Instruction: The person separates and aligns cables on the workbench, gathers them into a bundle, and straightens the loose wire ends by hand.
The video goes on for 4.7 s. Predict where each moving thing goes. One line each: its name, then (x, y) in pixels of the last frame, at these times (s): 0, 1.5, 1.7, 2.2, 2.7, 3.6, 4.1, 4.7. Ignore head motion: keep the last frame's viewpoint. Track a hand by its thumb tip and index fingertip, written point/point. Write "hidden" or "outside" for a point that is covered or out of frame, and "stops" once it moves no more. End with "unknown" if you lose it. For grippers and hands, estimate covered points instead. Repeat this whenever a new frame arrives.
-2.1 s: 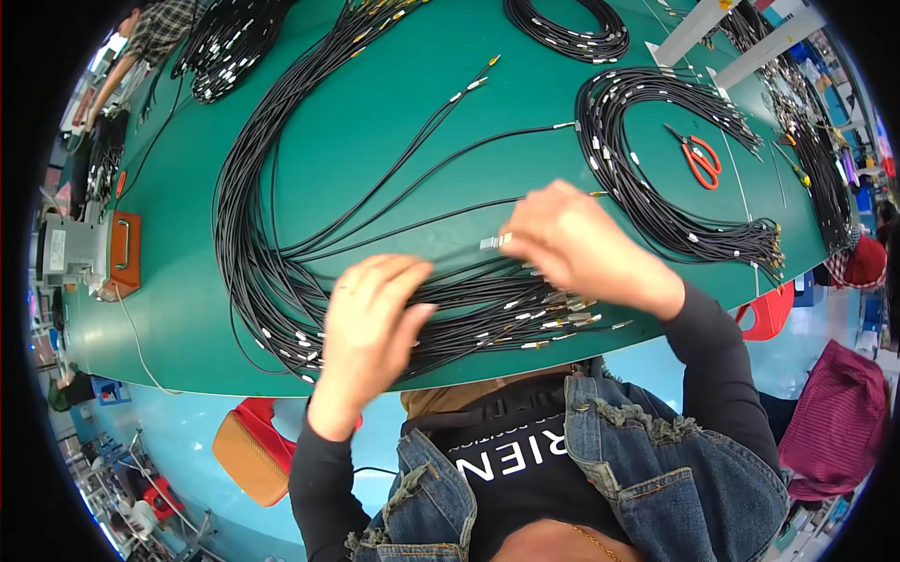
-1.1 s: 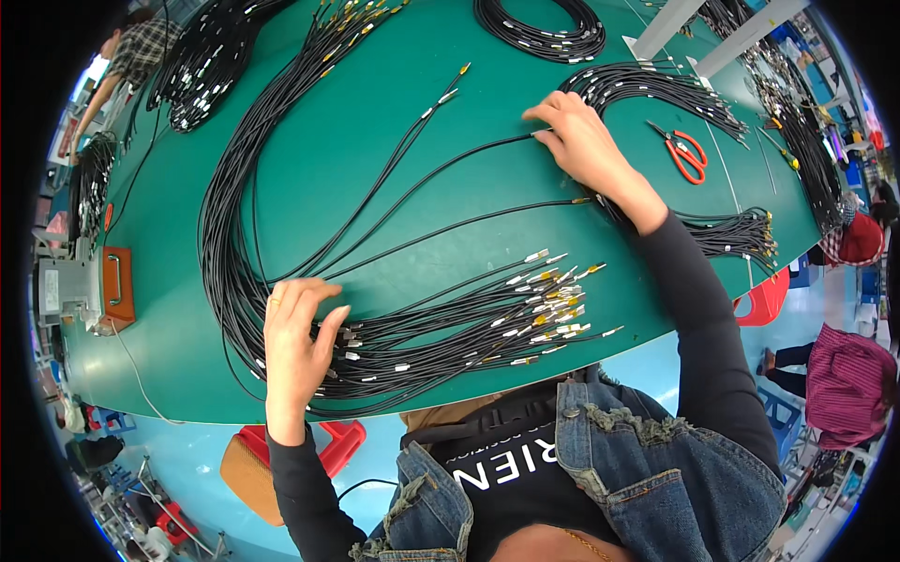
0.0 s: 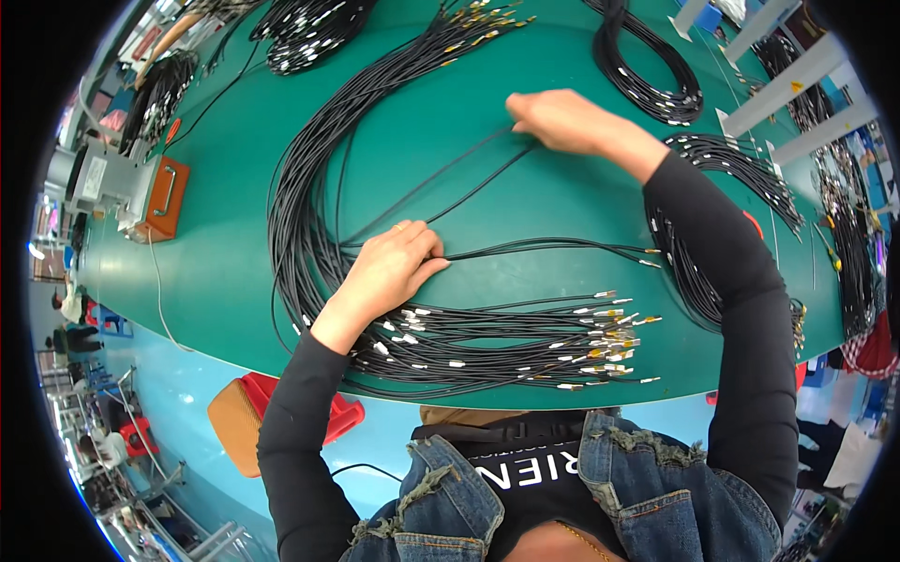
large bundle of black cables: (302, 260) (302, 235) (278, 234) (288, 255) (272, 239) (293, 246) (293, 246) (298, 260)
thin bunch of black cables: (443, 232) (377, 229) (380, 128) (390, 138) (424, 178) (433, 259) (662, 50) (687, 79)
left hand: (440, 261)/(431, 254) (315, 136)/(297, 117) (282, 126)/(273, 109) (335, 151)/(322, 126) (344, 209)/(333, 209) (318, 138)/(291, 105) (273, 162)/(258, 167) (305, 139)/(304, 118)
right hand: (523, 132)/(528, 121) (431, 209)/(436, 200) (488, 94)/(502, 98) (470, 107)/(494, 106) (584, 86)/(609, 83) (577, 340)/(608, 318) unknown

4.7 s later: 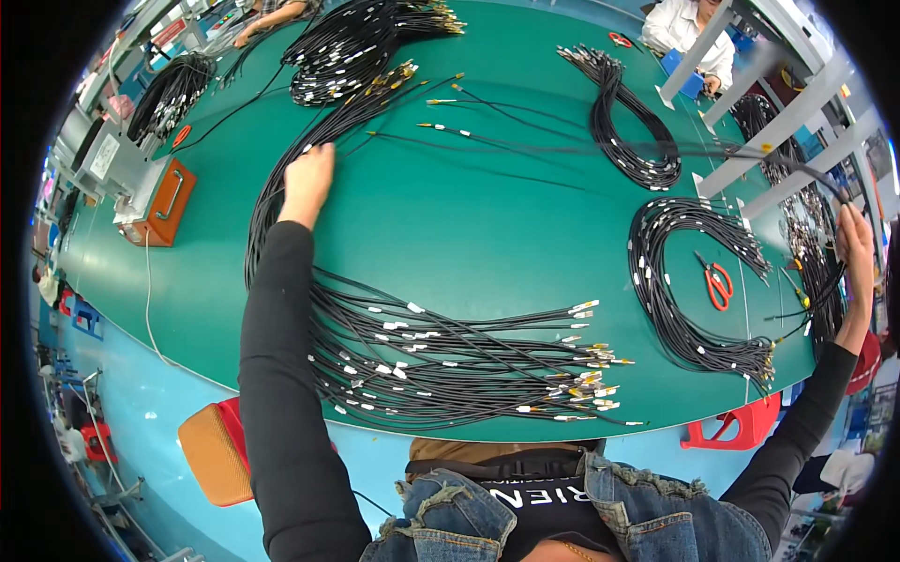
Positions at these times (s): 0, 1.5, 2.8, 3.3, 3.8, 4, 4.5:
thin bunch of black cables: (675, 152) (679, 250) (552, 171) (558, 175) (594, 211) (572, 218) (525, 216)
left hand: (323, 172)/(324, 151) (450, 132)/(448, 125) (433, 108)/(445, 116) (349, 117)/(363, 120) (311, 129)/(322, 133) (315, 127)/(324, 132) (348, 118)/(358, 131)
right hand: (848, 209)/(842, 221) (470, 117)/(477, 113) (449, 136)/(452, 139) (671, 226)/(675, 225) (777, 325)/(778, 320) (768, 293)/(768, 280) (478, 103)/(480, 103)

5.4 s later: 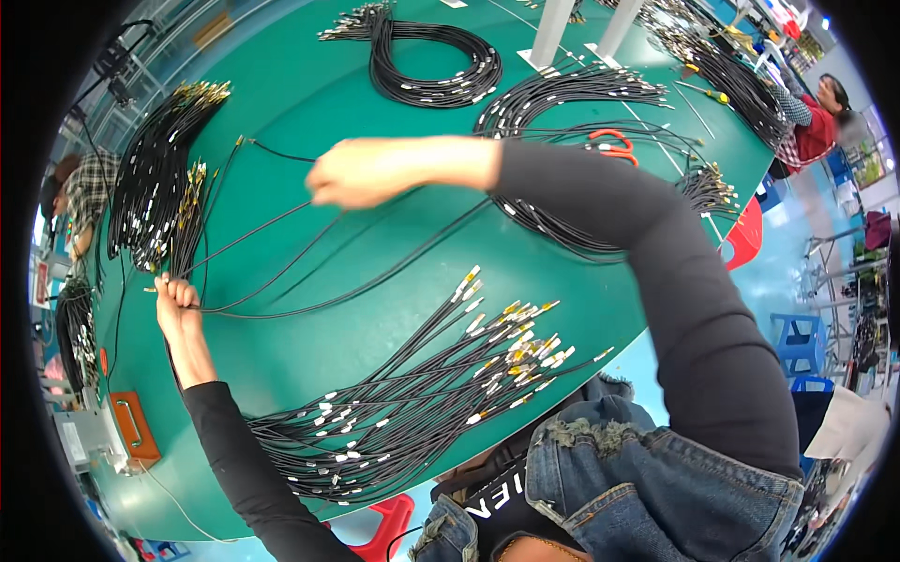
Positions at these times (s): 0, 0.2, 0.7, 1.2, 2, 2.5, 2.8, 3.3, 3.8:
thin bunch of black cables: (422, 232) (428, 160) (421, 255) (407, 197) (399, 311) (405, 269) (399, 261) (370, 300) (378, 257)
left hand: (158, 268)/(168, 267) (176, 235)/(189, 236) (180, 251)/(192, 255) (177, 280)/(186, 279) (198, 220)/(211, 227) (193, 238)/(205, 245) (189, 257)/(201, 258) (213, 235)/(228, 225) (127, 359)/(145, 345)
right hand: (319, 204)/(329, 196) (436, 135)/(443, 136) (356, 265)/(382, 274) (417, 135)/(463, 149) (393, 265)/(415, 267) (90, 234)/(102, 176) (208, 223)/(225, 194) (177, 228)/(190, 205) (379, 181)/(395, 170)

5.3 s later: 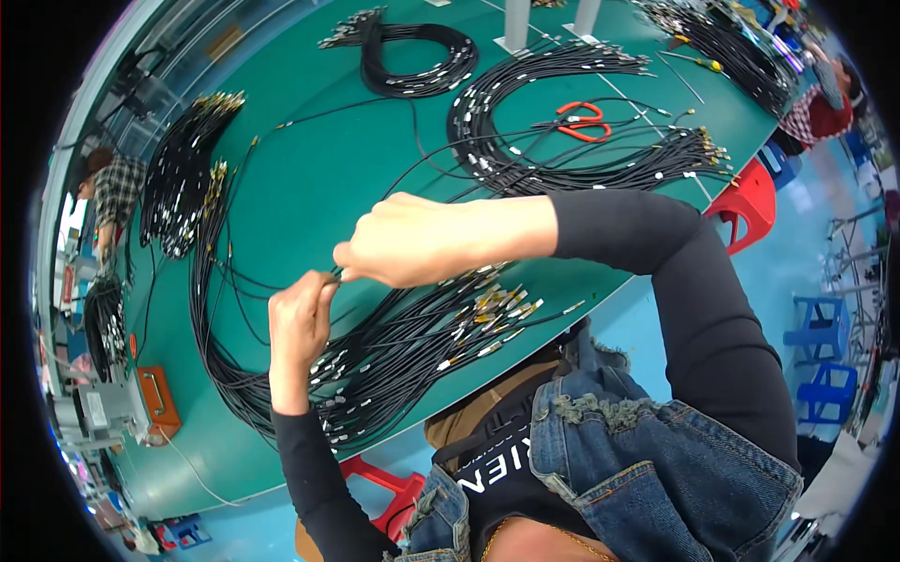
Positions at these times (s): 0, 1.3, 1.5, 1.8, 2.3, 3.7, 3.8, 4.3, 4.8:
thin bunch of black cables: (387, 197) (403, 248) (399, 249) (400, 253) (462, 217) (383, 250) (369, 264) (350, 292) (364, 281)
left hand: (332, 280)/(333, 285) (385, 281)/(378, 277) (381, 278)/(372, 274) (379, 285)/(374, 270) (620, 187)/(622, 125) (615, 216)/(603, 183) (586, 215)/(573, 196) (395, 217)/(432, 232) (404, 222)/(452, 221)
right hand: (359, 279)/(376, 259) (651, 124)/(642, 113) (642, 129)/(630, 114) (641, 129)/(632, 119) (683, 135)/(687, 159) (671, 173)/(651, 157) (653, 167)/(628, 148) (452, 150)/(434, 162) (425, 162)/(407, 175)

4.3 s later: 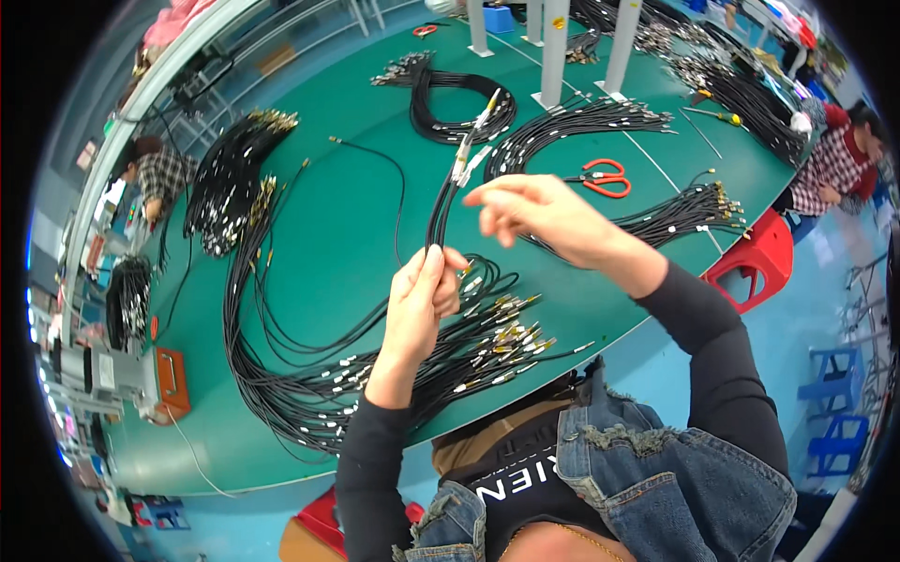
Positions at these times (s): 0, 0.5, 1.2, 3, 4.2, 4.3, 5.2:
large bundle of black cables: (260, 386) (260, 386) (260, 386) (260, 386) (260, 386) (260, 386) (276, 397)
thin bunch of black cables: (387, 306) (401, 298) (411, 295) (324, 112) (336, 409) (337, 411) hidden
left hand: (434, 248)/(464, 265) (441, 253)/(482, 257) (462, 250)/(498, 255) (117, 286)/(111, 267) (256, 287)/(264, 265) (281, 300)/(287, 276) (451, 405)/(430, 339)
right hand: (487, 196)/(471, 205) (464, 204)/(447, 214) (488, 185)/(470, 192) (778, 61)/(763, 53) (463, 347)/(470, 334) (462, 344)/(469, 330) (484, 384)/(472, 372)

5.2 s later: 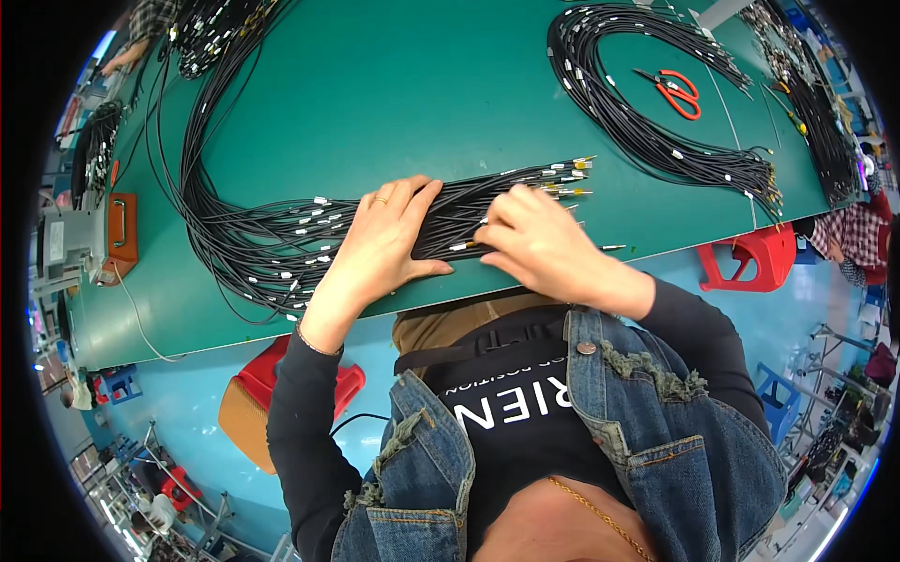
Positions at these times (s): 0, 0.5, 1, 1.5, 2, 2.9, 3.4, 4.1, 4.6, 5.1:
single black cable: (598, 249) (598, 249) (598, 249) (598, 249) (571, 232) (568, 241) (572, 239) (562, 245) (561, 183) (549, 153)
left hand: (439, 271)/(437, 182) (440, 272)/(437, 182) (428, 252)/(435, 194) (424, 250)/(425, 199) (433, 261)/(425, 208) (421, 217)/(418, 204) (380, 274)/(373, 253) (380, 251)/(378, 227) (364, 279)/(357, 275) (371, 249)/(356, 236)
right hand: (492, 255)/(483, 237) (473, 254)/(473, 246) (471, 257)/(477, 252) (500, 257)/(506, 251) (580, 241)/(585, 231) (608, 247)/(593, 246) (626, 241)/(611, 246) (613, 249)/(603, 249) (601, 191)/(591, 191) (641, 147)/(618, 156)

